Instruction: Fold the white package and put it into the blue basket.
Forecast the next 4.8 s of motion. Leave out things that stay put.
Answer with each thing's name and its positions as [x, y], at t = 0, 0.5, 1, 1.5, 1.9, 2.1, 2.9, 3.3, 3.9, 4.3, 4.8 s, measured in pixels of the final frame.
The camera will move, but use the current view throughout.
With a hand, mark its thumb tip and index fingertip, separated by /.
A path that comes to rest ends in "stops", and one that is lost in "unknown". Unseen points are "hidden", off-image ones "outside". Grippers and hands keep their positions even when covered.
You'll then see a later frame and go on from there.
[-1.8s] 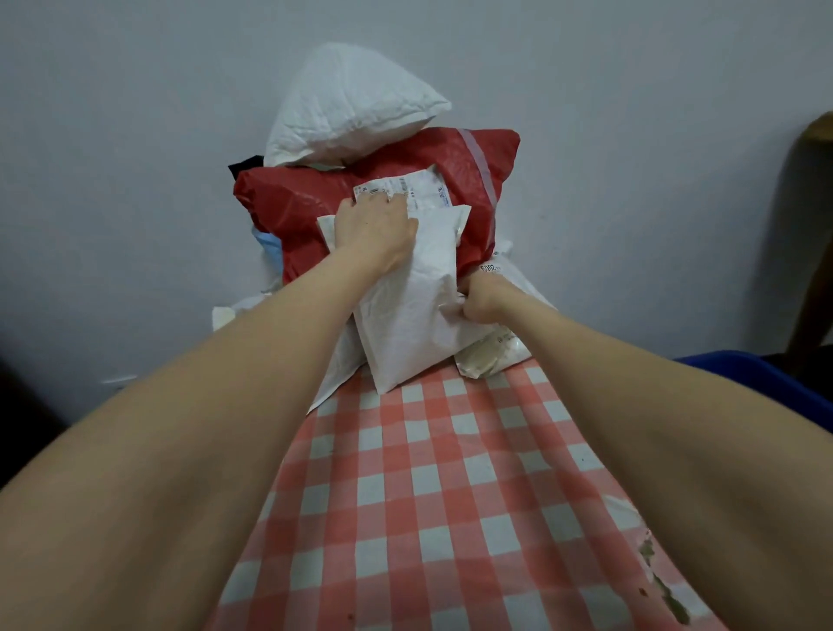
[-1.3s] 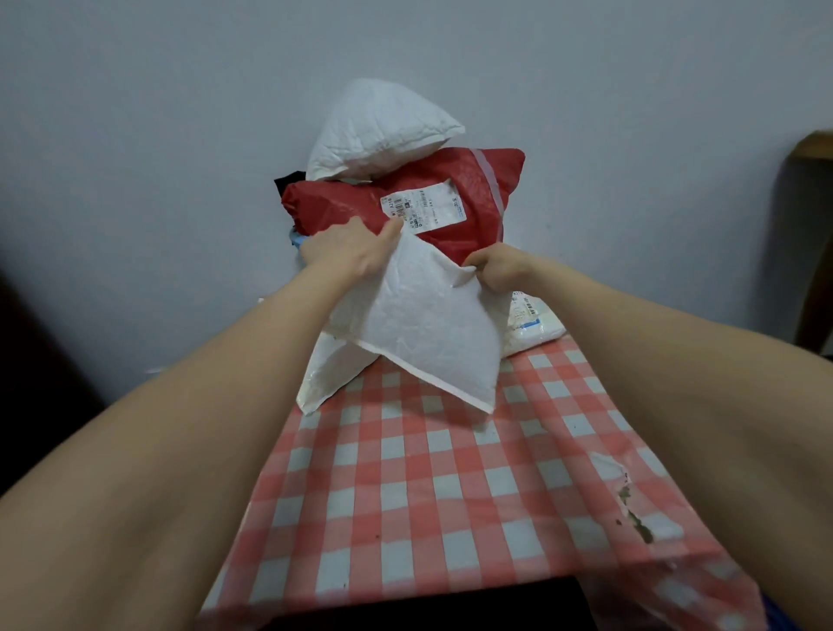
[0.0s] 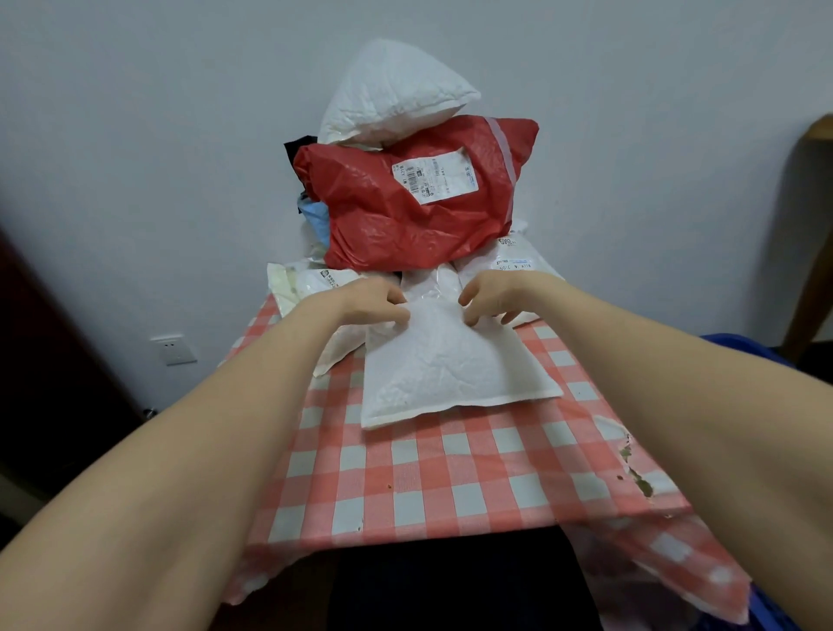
flat white padded mailer: [442, 363] [442, 368] [440, 368] [440, 383] [440, 385] [441, 387] [438, 366] [440, 370] stops
left hand: [406, 321]/[390, 326] [414, 336]/[415, 329] [408, 324]/[413, 311] [414, 373]/[408, 355] [409, 368]/[411, 367] [422, 379]/[416, 344] [412, 337]/[412, 318] [418, 386]/[411, 348] [417, 378]/[410, 347] [423, 411]/[414, 379] [414, 401]/[413, 383]
right hand: [470, 323]/[460, 309] [468, 347]/[461, 340] [462, 330]/[461, 323] [455, 378]/[463, 350] [470, 370]/[472, 362] [452, 381]/[457, 346] [448, 345]/[446, 320] [453, 386]/[462, 350] [447, 379]/[456, 338] [455, 407]/[464, 361] [454, 397]/[466, 361]

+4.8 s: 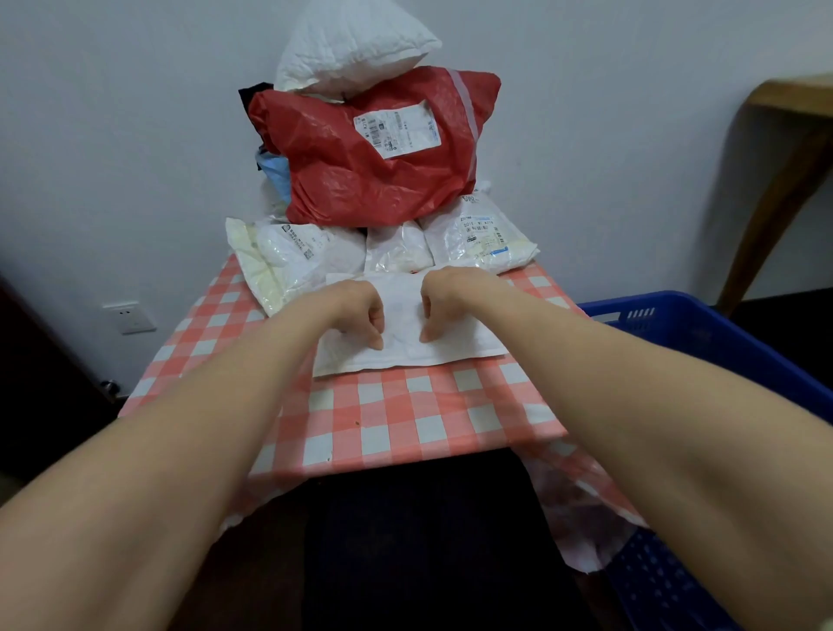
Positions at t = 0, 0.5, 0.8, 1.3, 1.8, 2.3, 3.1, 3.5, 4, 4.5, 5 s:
left hand: [379, 348]/[378, 332] [360, 368]/[357, 347] [360, 358]/[361, 347] [387, 336]/[383, 307] [381, 330]/[383, 321] [380, 318]/[377, 296] [374, 289]/[368, 271] [376, 303]/[372, 297] [367, 282]/[369, 260] [386, 302]/[385, 280] [392, 308]/[388, 289]
right hand: [417, 343]/[429, 310] [440, 348]/[437, 313] [440, 339]/[434, 320] [420, 335]/[433, 305] [421, 327]/[427, 311] [418, 307]/[430, 295] [423, 295]/[424, 273] [433, 296]/[431, 277] [415, 278]/[421, 263] [406, 302]/[418, 283] [404, 306]/[416, 285]

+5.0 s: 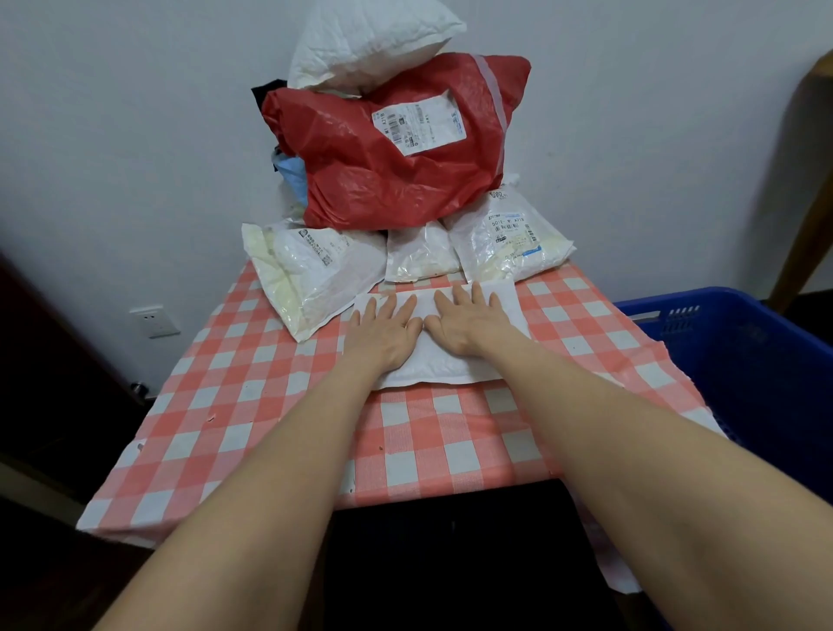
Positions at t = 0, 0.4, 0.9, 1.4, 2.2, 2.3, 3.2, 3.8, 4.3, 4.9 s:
flat white padded mailer: [432, 337] [433, 339] [434, 336] [432, 335] [443, 324] [441, 326] [439, 334] stops
left hand: [416, 316]/[410, 293] [416, 318]/[411, 296] [414, 318]/[410, 296] [401, 310]/[396, 289] [386, 307]/[372, 297] [389, 302]/[376, 293] [425, 312]/[421, 290] [426, 314]/[421, 294] [423, 302]/[416, 280] [438, 313]/[433, 293]
right hand: [428, 313]/[440, 288] [428, 314]/[440, 292] [430, 316]/[441, 294] [454, 291]/[460, 276] [497, 294]/[515, 280] [479, 277]/[500, 260] [439, 312]/[441, 292] [443, 312]/[442, 293] [444, 295]/[446, 273] [455, 313]/[457, 292]

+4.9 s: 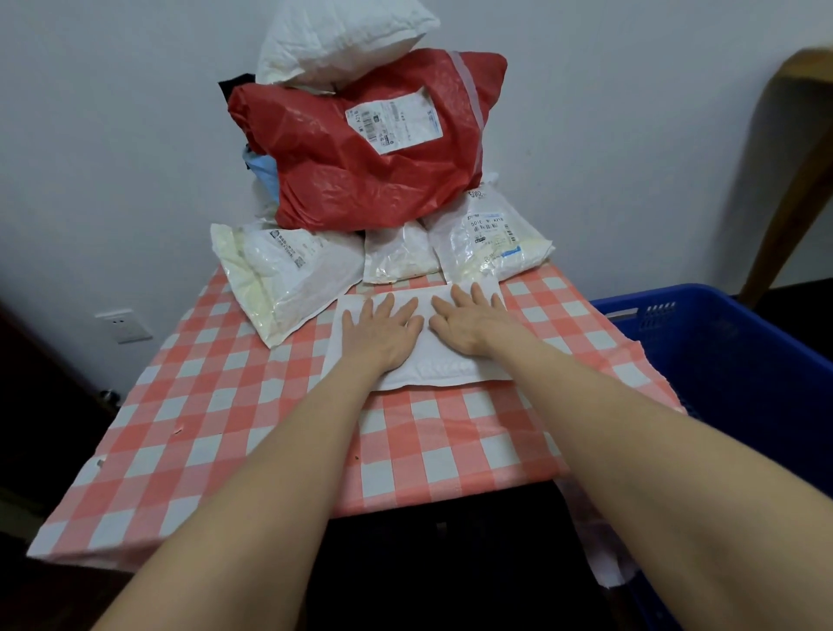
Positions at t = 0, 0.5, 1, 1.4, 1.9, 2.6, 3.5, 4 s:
flat white padded mailer: [422, 336] [421, 337] [423, 336] [423, 337] [421, 338] [421, 339] [434, 332] [473, 279]
left hand: [417, 316]/[412, 296] [416, 317]/[411, 297] [415, 316]/[412, 296] [415, 316]/[411, 296] [406, 318]/[405, 297] [408, 319]/[405, 297] [382, 308]/[350, 292] [423, 259]/[395, 267]
right hand: [434, 315]/[437, 293] [432, 317]/[435, 295] [432, 317]/[435, 295] [432, 315]/[435, 294] [426, 317]/[427, 296] [424, 318]/[426, 296] [494, 312]/[513, 311] [557, 266]/[558, 267]

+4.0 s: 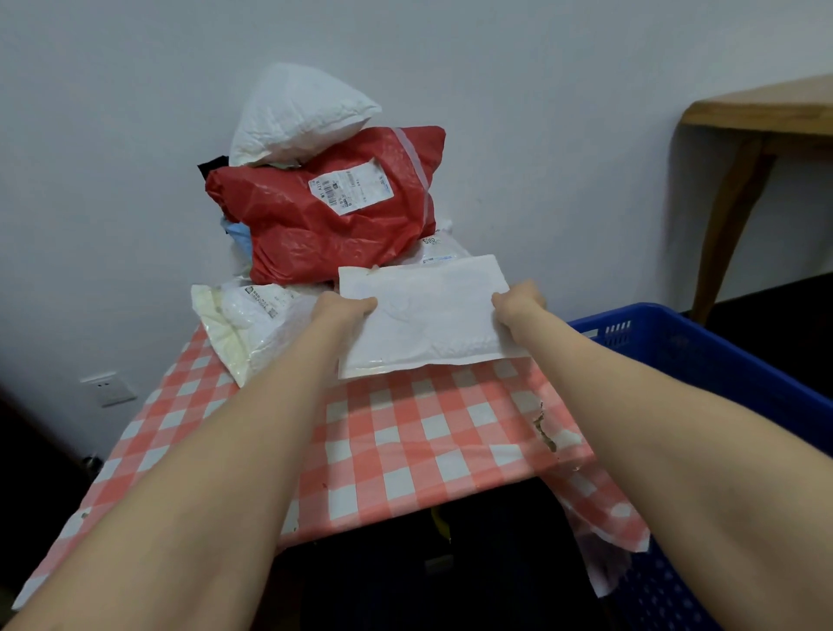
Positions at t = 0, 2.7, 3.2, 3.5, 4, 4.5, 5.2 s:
flat white padded mailer: [428, 316] [583, 427] [583, 427] hidden hidden hidden hidden
puffy white package: [299, 114] [299, 114] [299, 114] [299, 114] [299, 114] [302, 110] [278, 74]

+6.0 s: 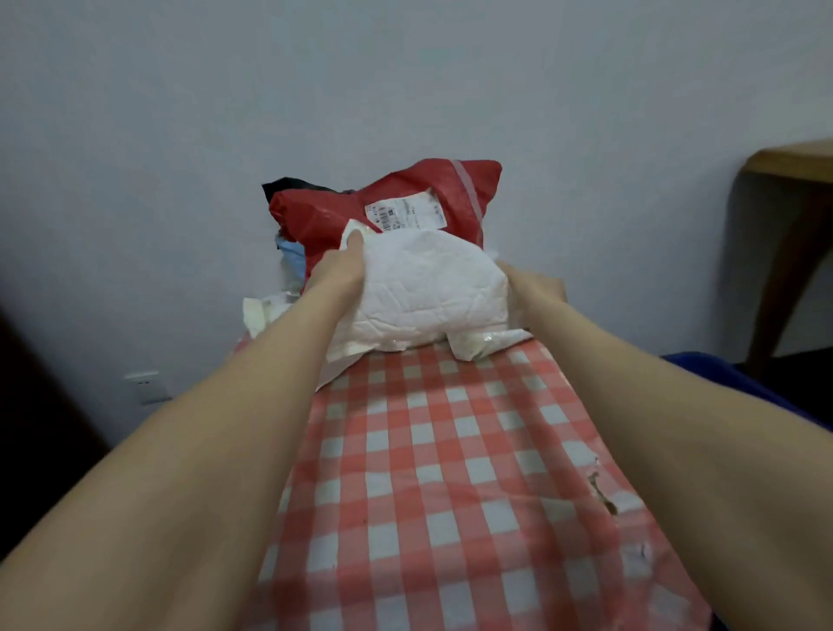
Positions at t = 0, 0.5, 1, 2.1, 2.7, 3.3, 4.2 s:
puffy white package: [423, 288] [421, 356] [423, 374] [415, 348] [420, 354] [421, 358] [424, 368]
left hand: [352, 230]/[336, 259] [367, 312]/[341, 332] [369, 313]/[364, 323] [397, 414]/[387, 347] [385, 401]/[374, 349] [395, 403]/[393, 385] [403, 372]/[391, 376]
right hand: [493, 258]/[506, 286] [464, 322]/[480, 337] [451, 311]/[466, 326] [449, 408]/[452, 330] [453, 393]/[462, 336] [442, 404]/[445, 376] [428, 376]/[451, 370]

